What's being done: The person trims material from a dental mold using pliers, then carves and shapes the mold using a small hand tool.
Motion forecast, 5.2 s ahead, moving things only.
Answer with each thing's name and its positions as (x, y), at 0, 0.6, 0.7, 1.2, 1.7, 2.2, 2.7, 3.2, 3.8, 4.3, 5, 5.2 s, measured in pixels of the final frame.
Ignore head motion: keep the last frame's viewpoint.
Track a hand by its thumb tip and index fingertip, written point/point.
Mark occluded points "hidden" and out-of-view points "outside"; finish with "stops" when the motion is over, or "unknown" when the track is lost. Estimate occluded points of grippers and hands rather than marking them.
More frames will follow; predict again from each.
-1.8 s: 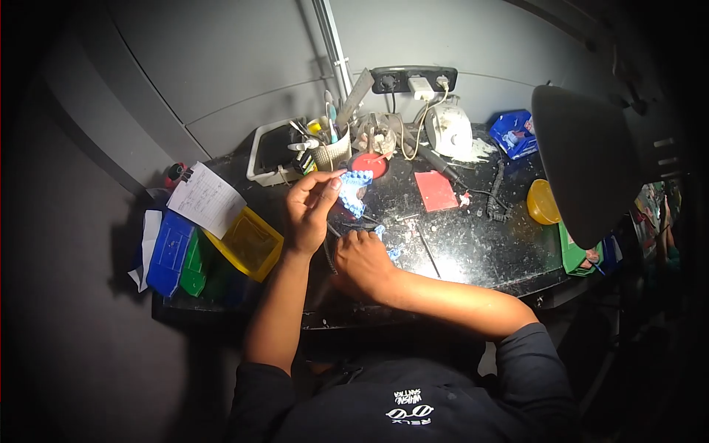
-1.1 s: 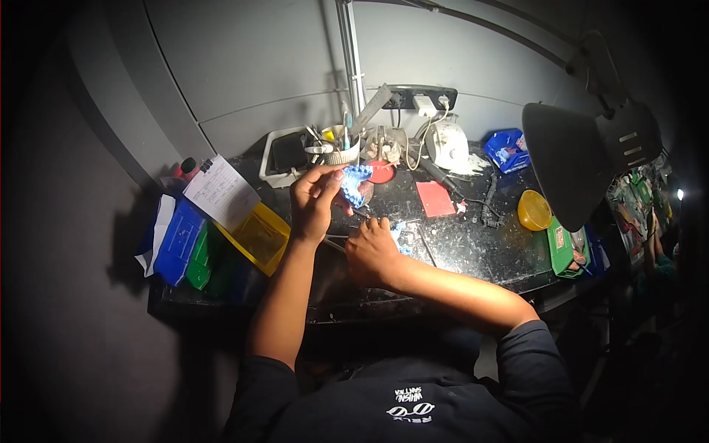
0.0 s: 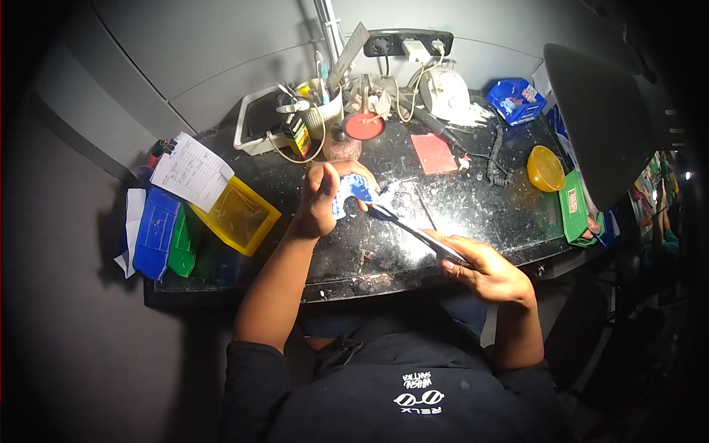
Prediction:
blue dental mold: (352, 189) (362, 195) (364, 194) (356, 192) (357, 188) (357, 186) (361, 186) (351, 178) (355, 162) (360, 167) (370, 177) (371, 175)
metal pliers: (417, 233) (414, 231) (414, 232) (410, 240) (422, 228) (420, 224) (422, 222) (410, 243) (411, 222) (412, 226) (420, 232) (425, 220)
left hand: (325, 165)/(371, 189) (354, 190)/(371, 193) (358, 192)/(369, 193) (332, 164)/(373, 193) (341, 160)/(371, 185) (351, 159)/(374, 181) (354, 162)/(375, 182) (324, 151)/(365, 164) (352, 166)/(360, 140) (367, 178)/(361, 149) (376, 187)/(368, 156) (379, 186)/(369, 153)
right hand: (444, 268)/(425, 232) (441, 261)/(422, 231) (444, 263)/(425, 237) (433, 269)/(419, 234) (440, 262)/(428, 227) (441, 260)/(432, 221) (443, 256)/(434, 217) (430, 275)/(417, 240) (427, 260)/(423, 218) (420, 262)/(421, 220) (419, 262)/(434, 249) (429, 253)/(444, 252)

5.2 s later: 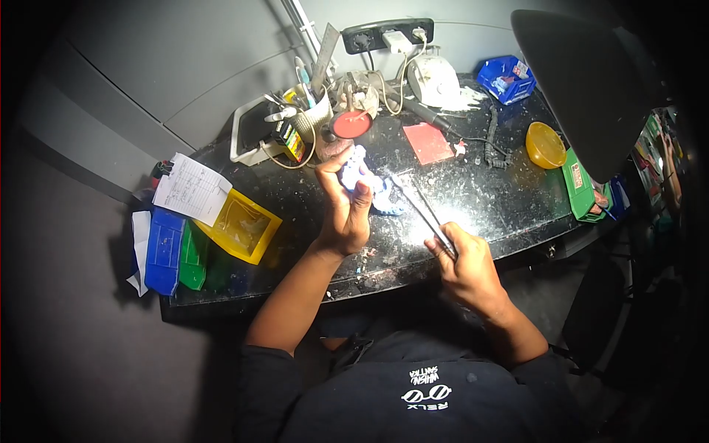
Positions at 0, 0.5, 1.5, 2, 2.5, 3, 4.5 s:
blue dental mold: (358, 173) (380, 179) (374, 176) (373, 174) (372, 176) (375, 179) (380, 185)
metal pliers: (421, 212) (448, 196) (428, 203) (428, 209) (427, 207) (435, 203) (450, 221)
left hand: (367, 183)/(354, 151) (381, 191)/(392, 158) (383, 193)/(369, 156) (386, 193)/(361, 164) (383, 197)/(359, 168) (384, 200)/(374, 152) (392, 204)/(383, 146)
right hand: (429, 245)/(444, 242) (452, 226)/(456, 228) (433, 243)/(438, 197) (426, 245)/(438, 194) (434, 239)/(440, 203) (445, 241)/(446, 199) (457, 249)/(454, 205)

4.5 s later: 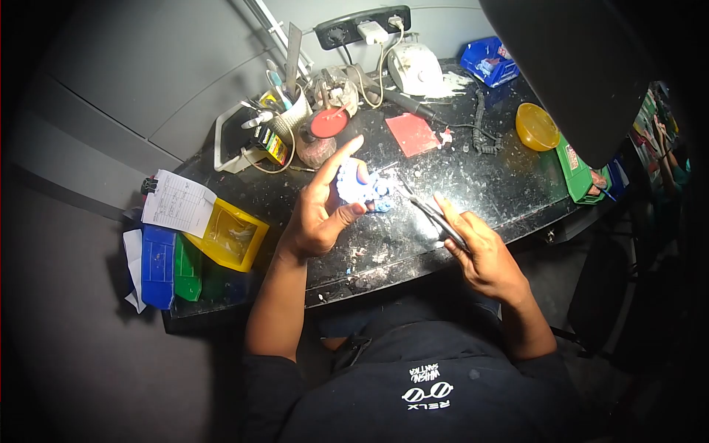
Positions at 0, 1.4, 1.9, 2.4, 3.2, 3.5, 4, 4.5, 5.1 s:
blue dental mold: (357, 185) (356, 182) (310, 156) (285, 161) (301, 175) (318, 173) (335, 177) stops
metal pliers: (434, 217) (478, 192) (452, 182) stops
slim metal scalpel: hidden hidden (337, 179) (322, 166) (370, 127) (370, 110) (321, 124) (322, 126) (321, 137)
left hand: (370, 205)/(358, 143) (366, 200)/(352, 143) (308, 163)/(305, 123) (262, 164)/(280, 126) (280, 167)/(313, 140) (322, 162)/(334, 149) (345, 171)/(348, 163) (346, 169)/(349, 163) (338, 169)/(339, 158)
right hand: (446, 244)/(439, 198) (490, 217)/(501, 189) (458, 194)/(463, 172) (343, 188)/(344, 190) (389, 108)/(376, 100) (416, 115)/(392, 110) (380, 143)/(365, 146) (379, 141)/(365, 148) (375, 152)/(361, 154)

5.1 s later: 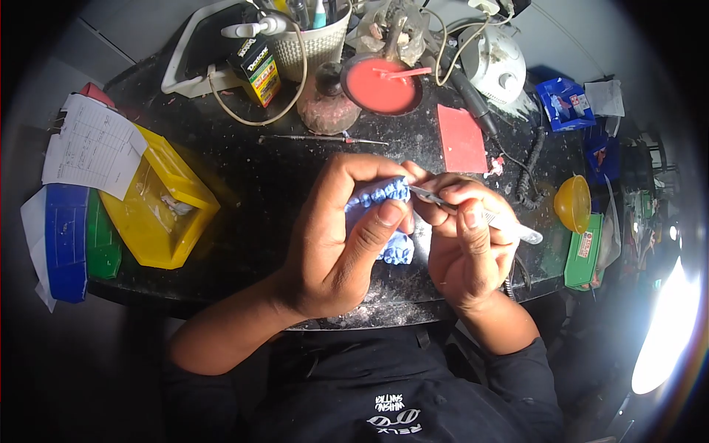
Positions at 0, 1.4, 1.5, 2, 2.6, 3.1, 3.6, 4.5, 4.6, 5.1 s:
blue dental mold: (379, 210) (368, 207) (367, 206) (365, 205) (362, 207) (364, 210) (362, 210) (382, 202) (381, 207) (358, 225)
slim metal scalpel: (476, 215) (467, 278) (465, 278) (450, 286) (445, 299) (455, 299) (446, 312) (516, 222) (516, 227) (489, 220)
left hand: (400, 213)/(397, 175) (409, 211)/(402, 174) (404, 212)/(403, 176) (393, 196)/(400, 177) (380, 196)/(397, 182) (387, 204)/(396, 176) (387, 209)/(385, 180) (362, 174)/(401, 143) (366, 174)/(399, 140) (348, 151)/(390, 161)
right hand: (472, 210)/(446, 198) (414, 264)/(417, 217) (404, 262)/(416, 216) (395, 250)/(404, 217) (397, 242)/(399, 213) (392, 250)/(401, 220) (397, 242)/(397, 219) (479, 191)/(462, 168) (473, 195)/(458, 173) (471, 215)/(445, 197)

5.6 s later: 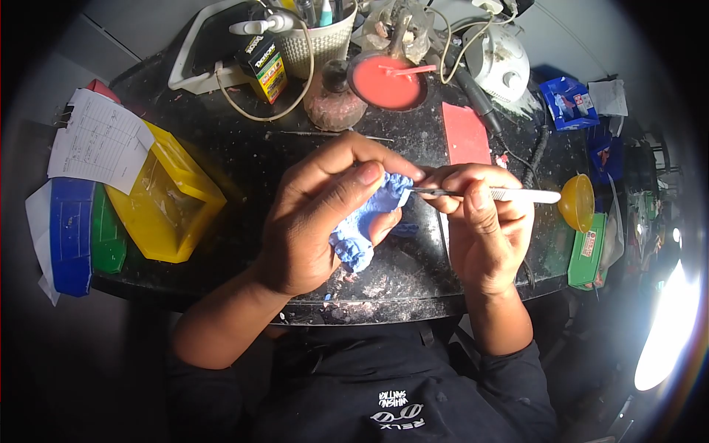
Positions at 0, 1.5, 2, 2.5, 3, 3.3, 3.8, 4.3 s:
blue dental mold: (364, 217) (367, 217) (364, 215) (365, 216) (365, 216) (363, 214) (377, 211) (411, 193)
slim metal scalpel: (485, 194) (490, 201) (489, 204) (489, 202) (491, 206) (490, 211) (500, 193) (479, 252)
left hand: (363, 166)/(407, 178) (372, 157)/(408, 167) (367, 160)/(408, 173) (367, 164)/(409, 180) (366, 161)/(410, 176) (364, 158)/(406, 175) (379, 168)/(406, 168) (396, 188)/(412, 137)
right hand: (471, 195)/(452, 183) (468, 196)/(449, 186) (467, 196)/(444, 189) (463, 196)/(445, 187) (461, 200)/(444, 190) (459, 205)/(438, 193) (479, 190)/(461, 184) (426, 211)/(440, 184)

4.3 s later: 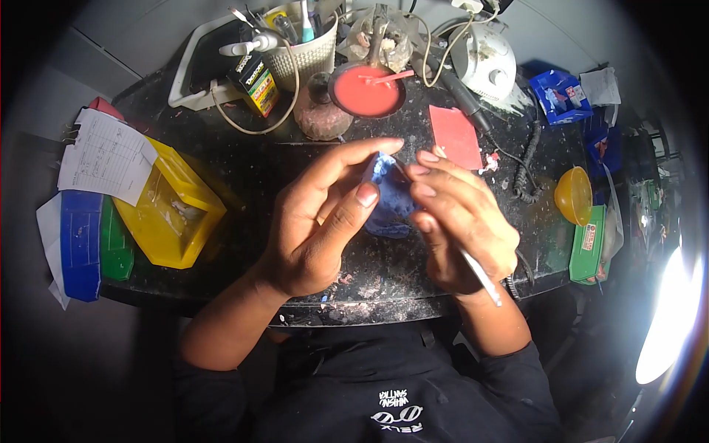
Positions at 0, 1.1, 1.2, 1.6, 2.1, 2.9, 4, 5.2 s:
blue dental mold: (388, 194) (368, 201) (367, 202) (368, 214) (364, 217) (368, 210) (352, 213) (361, 213)
slim metal scalpel: (458, 247) (445, 260) (444, 260) (450, 260) (447, 264) (462, 203) (442, 262) (448, 269)
left hand: (372, 190)/(388, 141) (386, 206)/(391, 167) (385, 205)/(388, 174) (392, 212)/(386, 190) (389, 207)/(385, 192) (393, 215)/(381, 184) (384, 203)/(366, 182) (380, 215)/(335, 197)
right hand: (404, 211)/(413, 183) (391, 250)/(399, 214) (389, 250)/(400, 213) (391, 255)/(400, 218) (392, 250)/(404, 217) (439, 200)/(418, 190) (391, 236)/(398, 202) (398, 251)/(404, 222)

